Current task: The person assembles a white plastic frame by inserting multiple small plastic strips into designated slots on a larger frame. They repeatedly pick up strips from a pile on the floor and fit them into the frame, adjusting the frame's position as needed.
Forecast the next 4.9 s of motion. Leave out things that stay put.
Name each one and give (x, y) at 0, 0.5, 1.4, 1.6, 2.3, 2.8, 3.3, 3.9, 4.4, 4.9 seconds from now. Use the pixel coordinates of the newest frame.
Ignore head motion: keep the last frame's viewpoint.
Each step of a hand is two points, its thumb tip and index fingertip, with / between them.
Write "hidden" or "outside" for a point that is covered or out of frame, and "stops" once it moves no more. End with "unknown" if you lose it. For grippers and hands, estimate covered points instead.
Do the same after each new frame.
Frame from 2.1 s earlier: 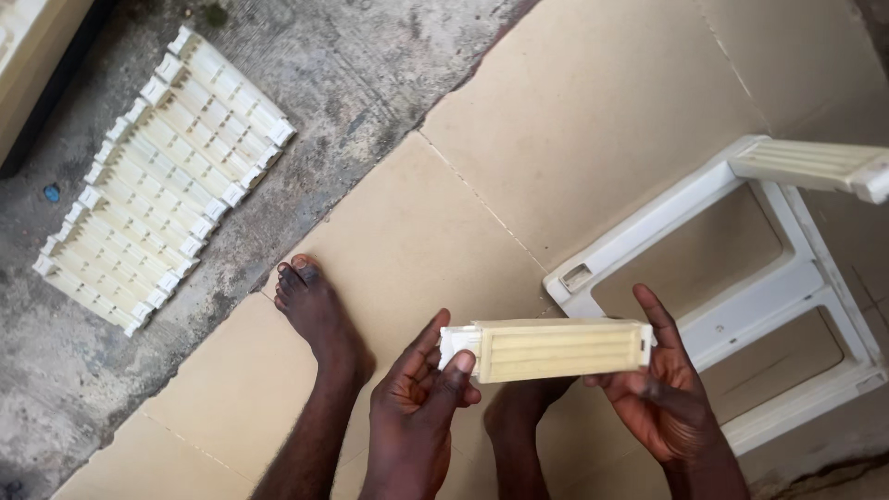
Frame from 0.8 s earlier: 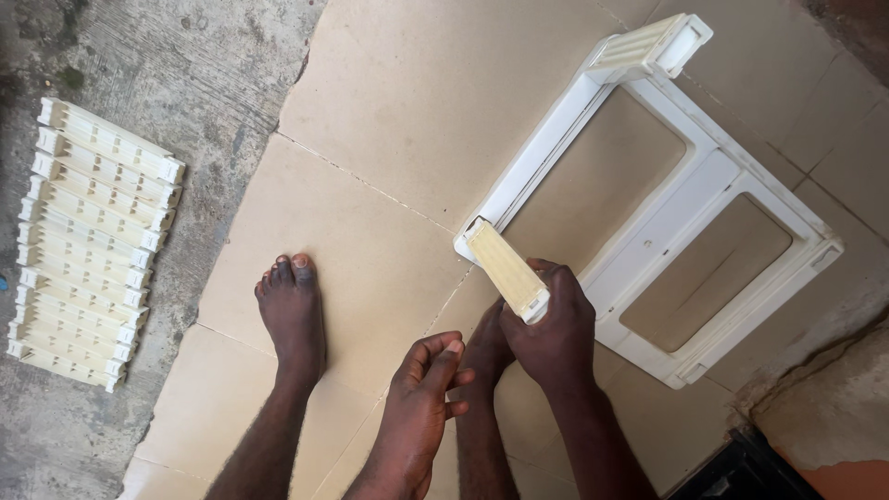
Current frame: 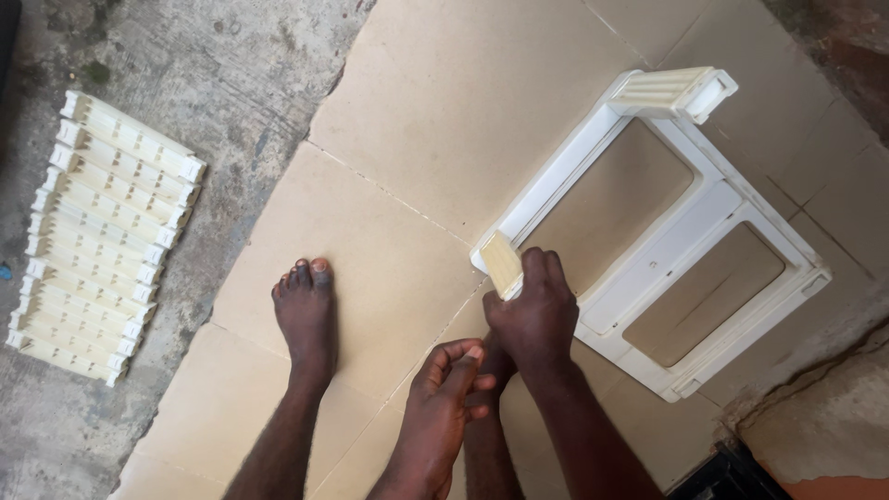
white ribbed plastic strip: (135, 137) (135, 137) (135, 137) (135, 137) (135, 137) (135, 137) (135, 137) (131, 124) (123, 133) (143, 239)
left hand: (475, 343)/(482, 346) (470, 351)/(481, 351) (463, 365)/(474, 362) (450, 370)/(460, 366) (252, 293)/(241, 280) (226, 287)/(222, 280) (230, 283)/(224, 277) (232, 278)/(231, 277) (234, 280)/(233, 276) (164, 321)/(128, 318)
right hand: (498, 291)/(523, 264) (496, 286)/(525, 254) (516, 335)/(552, 288) (502, 340)/(512, 314) (389, 247)/(401, 221) (233, 191)/(248, 174) (206, 158)/(219, 145) (208, 146)/(220, 137) (212, 147)/(216, 148) (234, 231)/(243, 226)

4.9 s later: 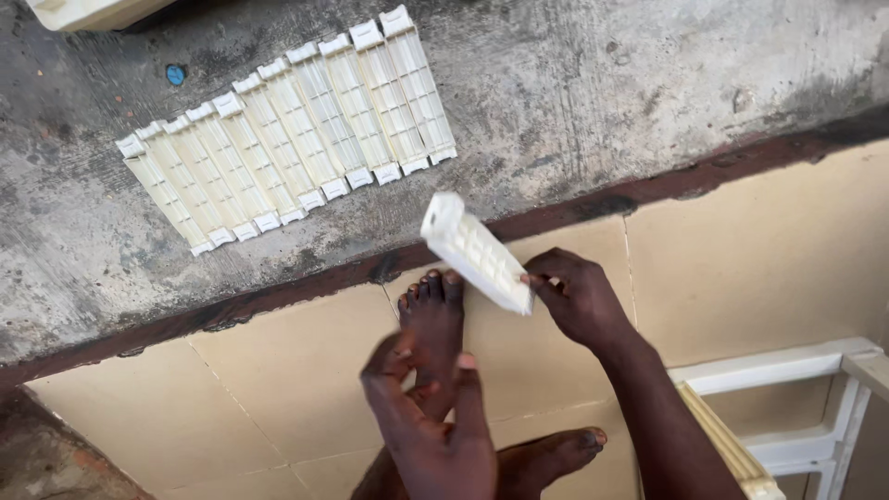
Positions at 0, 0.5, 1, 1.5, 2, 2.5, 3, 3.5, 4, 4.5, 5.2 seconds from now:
white ribbed plastic strip: (479, 254) (557, 382) (609, 451) outside outside outside outside outside outside outside outside
left hand: (465, 353)/(422, 321) (565, 433)/(510, 355) (625, 452)/(572, 396) (645, 462)/(608, 431) (653, 479)/(624, 473) outside outside outside outside/(722, 495) (694, 463)/(733, 458) (696, 488)/(734, 465)
right hand: (527, 278)/(529, 274) (558, 382)/(552, 369) (593, 419)/(580, 418) outside/(616, 498) outside outside outside outside outside outside outside

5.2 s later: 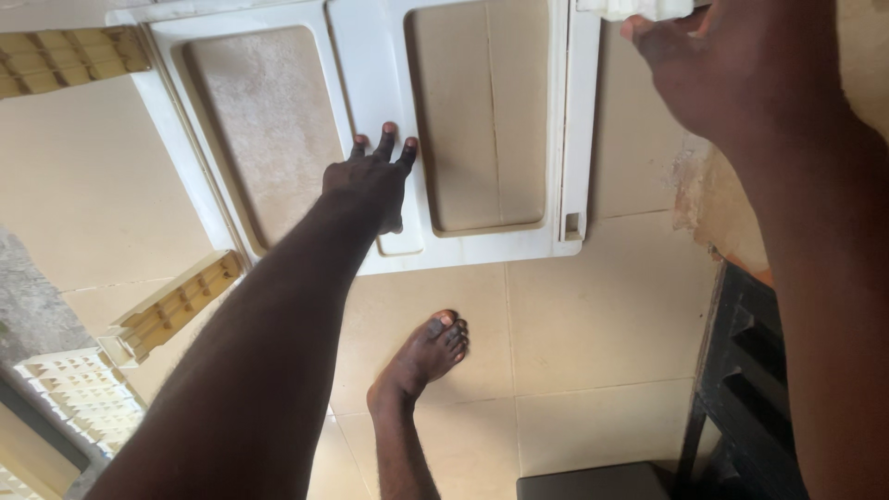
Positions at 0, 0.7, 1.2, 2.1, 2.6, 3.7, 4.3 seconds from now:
white ribbed plastic strip: (636, 7) (630, 21) (654, 25) (567, 251) (479, 282) (656, 116) (709, 23)
left hand: (389, 230)/(414, 137) (383, 228)/(414, 139) (382, 224)/(416, 139) (446, 246)/(454, 148) (427, 381)/(415, 293) (414, 246)/(411, 168) (389, 234)/(404, 160)
right hand: (637, 21)/outside (620, 71)/outside (640, 63)/outside (613, 171)/(581, 194) (479, 262)/(458, 294) (627, 159)/(672, 113) (677, 44)/(732, 4)

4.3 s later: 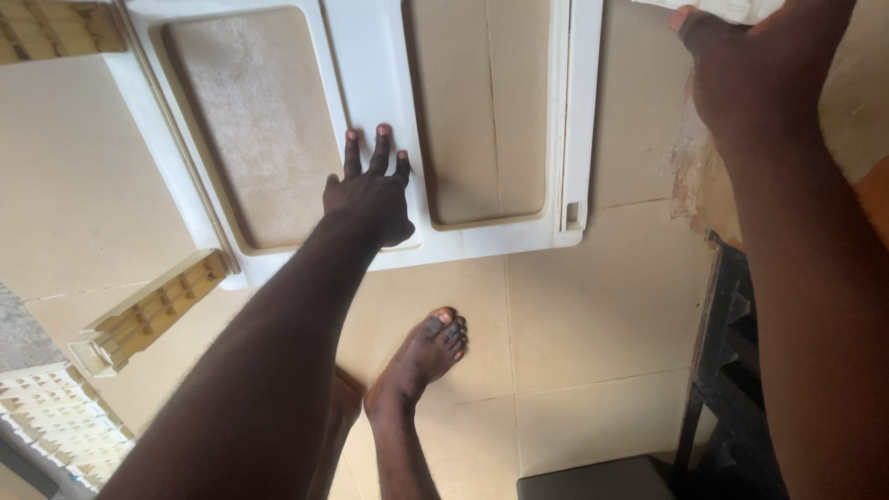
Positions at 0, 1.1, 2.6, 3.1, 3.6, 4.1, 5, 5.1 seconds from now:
white ribbed plastic strip: (715, 7) outside outside outside hidden hidden hidden hidden
left hand: (391, 225)/(405, 148) (399, 227)/(406, 152) (402, 221)/(401, 146) (356, 464)/(349, 400) (137, 482)/(133, 474) (141, 473)/(150, 463) (163, 455)/(170, 451) (163, 455)/(169, 451)
right hand: (693, 22)/outside outside (543, 251)/(591, 207) (416, 361)/(419, 333) (279, 382)/(282, 360) (172, 402)/(179, 384) (71, 361)/(91, 351) (76, 355)/(98, 345)

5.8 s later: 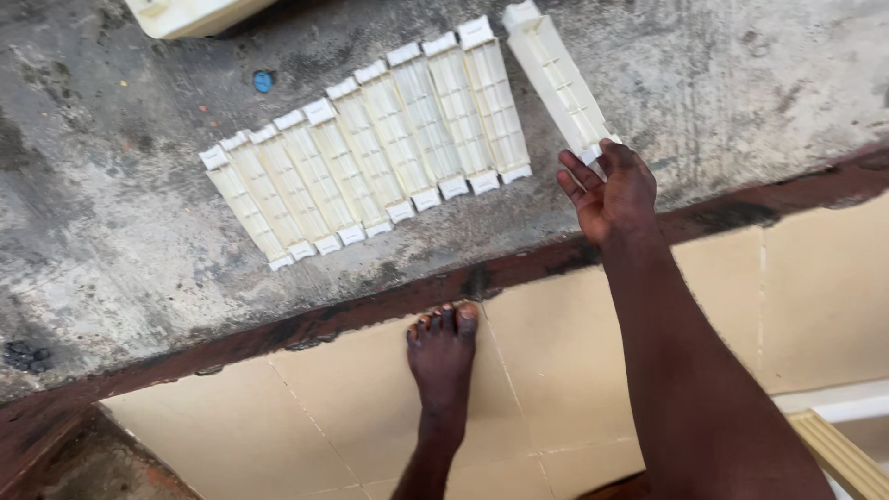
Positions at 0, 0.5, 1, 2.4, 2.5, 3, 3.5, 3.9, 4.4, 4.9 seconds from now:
white ribbed plastic strip: (558, 83) (635, 302) (655, 494) outside outside outside outside outside outside outside
left hand: (461, 320)/(455, 313) (463, 328)/(463, 311) outside outside outside outside outside outside outside outside
right hand: (609, 143)/(602, 142) (730, 294)/(730, 289) (654, 421)/(646, 428) outside outside outside outside outside outside outside

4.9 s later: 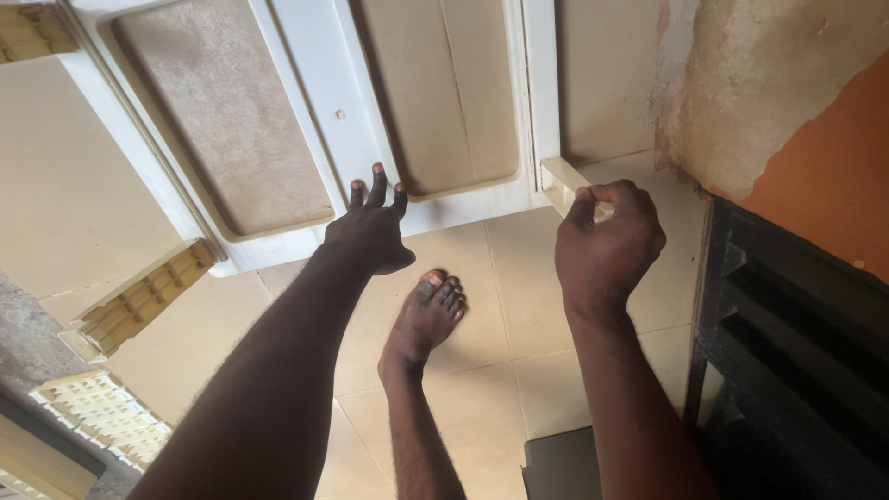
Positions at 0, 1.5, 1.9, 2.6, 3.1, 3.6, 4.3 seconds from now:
white ribbed plastic strip: (575, 189) (588, 203) (591, 197) (591, 197) (591, 197) hidden hidden
left hand: (403, 261)/(402, 185) (408, 255)/(401, 179) (387, 325)/(381, 274) (295, 399)/(284, 369) (224, 437)/(240, 440) (182, 457)/(193, 458) (188, 481)/(200, 476)
right hand: (588, 194)/(593, 196) (644, 229)/(617, 207) (652, 262)/(609, 237) (355, 319)/(368, 311) (268, 367)/(283, 359) (169, 410)/(188, 396) outside/(8, 418)

